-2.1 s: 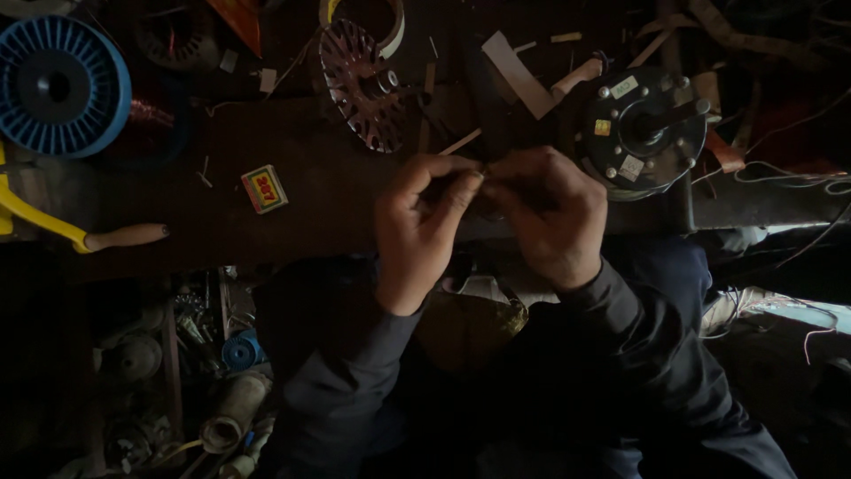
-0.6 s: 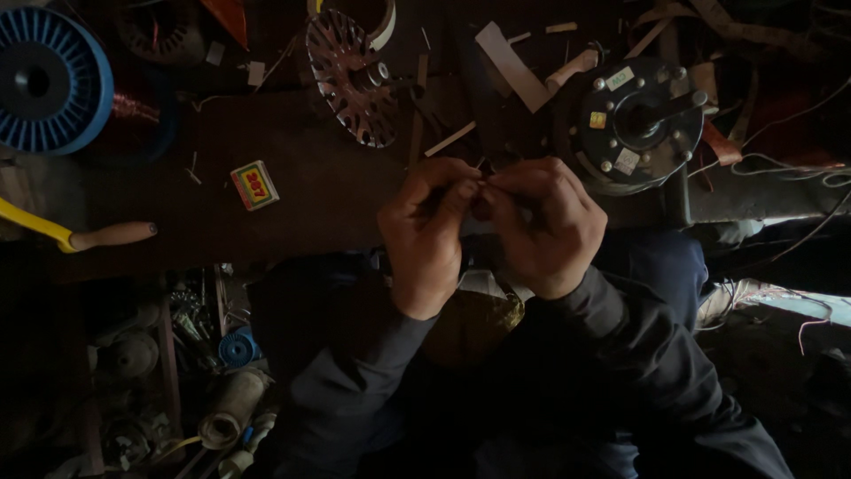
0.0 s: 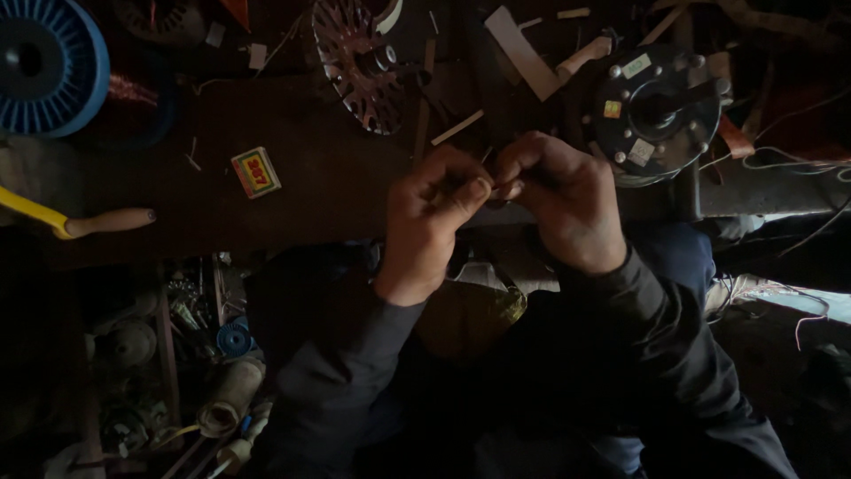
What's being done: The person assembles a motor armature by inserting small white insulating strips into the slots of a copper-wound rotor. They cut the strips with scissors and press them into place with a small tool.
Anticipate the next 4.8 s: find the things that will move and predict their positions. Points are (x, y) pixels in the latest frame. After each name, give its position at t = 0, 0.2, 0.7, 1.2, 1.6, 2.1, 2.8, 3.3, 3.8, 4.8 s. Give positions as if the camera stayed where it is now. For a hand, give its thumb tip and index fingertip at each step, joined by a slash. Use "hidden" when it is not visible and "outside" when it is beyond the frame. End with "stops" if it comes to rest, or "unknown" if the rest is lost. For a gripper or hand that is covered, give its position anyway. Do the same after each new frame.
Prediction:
small white insulating strip: (493, 186) (493, 190) (485, 185) (503, 163) (490, 164) (525, 165) (504, 180) (470, 180) (510, 157) (495, 164)
left hand: (483, 184)/(485, 184) (489, 185)/(485, 186) (479, 176)/(481, 159) (504, 187)/(491, 166) (492, 187)/(494, 184) (508, 173)/(510, 166) (496, 189)/(495, 177) (470, 173)/(454, 156) (503, 189)/(495, 154) (505, 174)/(504, 173)
right hand: (502, 189)/(505, 183) (503, 189)/(505, 185) (502, 195)/(505, 177) (512, 161)/(518, 147) (503, 181)/(502, 167) (537, 172)/(548, 170) (517, 192)/(526, 182) (530, 176)/(535, 163) (518, 170)/(515, 162) (521, 175)/(528, 168)

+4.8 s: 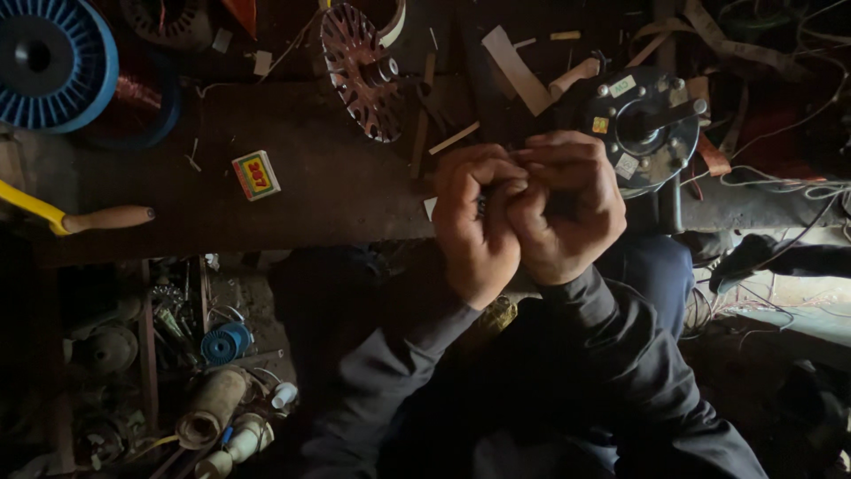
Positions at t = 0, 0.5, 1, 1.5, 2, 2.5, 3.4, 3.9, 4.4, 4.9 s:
copper-wound slotted rotor: (360, 72) (360, 72) (360, 72) (360, 72) (349, 57) (348, 62) (346, 53) (400, 39) stops
small white insulating strip: (505, 168) (497, 171) (485, 189) (447, 200) (360, 84) (360, 93) hidden hidden hidden hidden
left hand: (513, 179)/(512, 178) (478, 178)/(471, 166) (474, 197)/(474, 183) (436, 197)/(441, 183) (347, 115)/(338, 97) (359, 126)/(349, 108) (354, 117)/(346, 93) (402, 84)/(394, 58) (404, 80)/(395, 65) (406, 87)/(395, 68)
right hand: (529, 180)/(537, 174) (554, 173)/(567, 154) (491, 195)/(496, 172) (458, 205)/(458, 186) (373, 84)/(373, 70) (379, 102)/(365, 84) (376, 130)/(369, 76) (428, 97)/(438, 59) (423, 104)/(434, 53) (425, 106)/(439, 67)

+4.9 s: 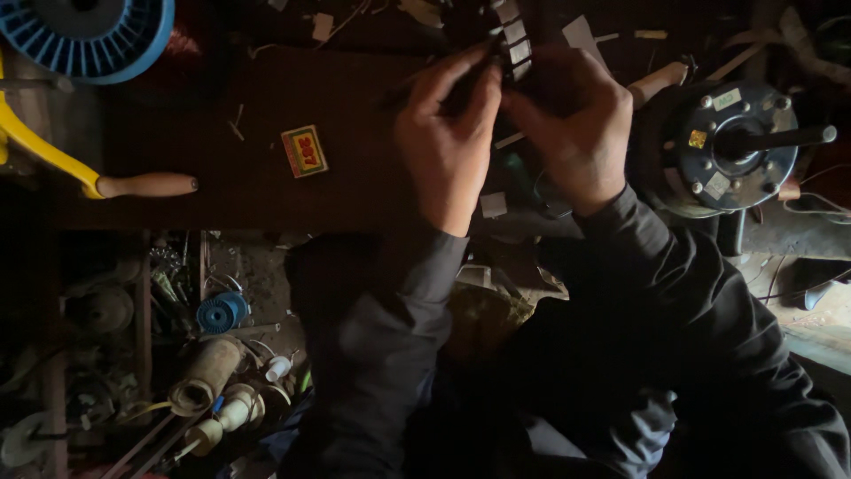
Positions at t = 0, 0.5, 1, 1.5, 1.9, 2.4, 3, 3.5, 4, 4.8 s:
copper-wound slotted rotor: (489, 27) (491, 27) (449, 47) (450, 47) (451, 44) (442, 53) (448, 52) (455, 52) (463, 58) (483, 73)
left hand: (491, 76)/(482, 53) (484, 80)/(480, 60) (426, 107)/(427, 87) (422, 111)/(432, 110) (425, 110)/(430, 102) (422, 108)/(424, 98) (430, 115)/(427, 96) (434, 115)/(434, 100) (416, 98)/(412, 77) (443, 62)/(418, 87)
right hand: (509, 100)/(531, 59) (507, 105)/(534, 50) (453, 131)/(486, 67) (458, 141)/(486, 68) (483, 104)/(486, 70) (470, 86)/(476, 73) (478, 95)/(480, 75) (483, 95)/(486, 76) (503, 110)/(497, 83) (501, 250)/(504, 226)

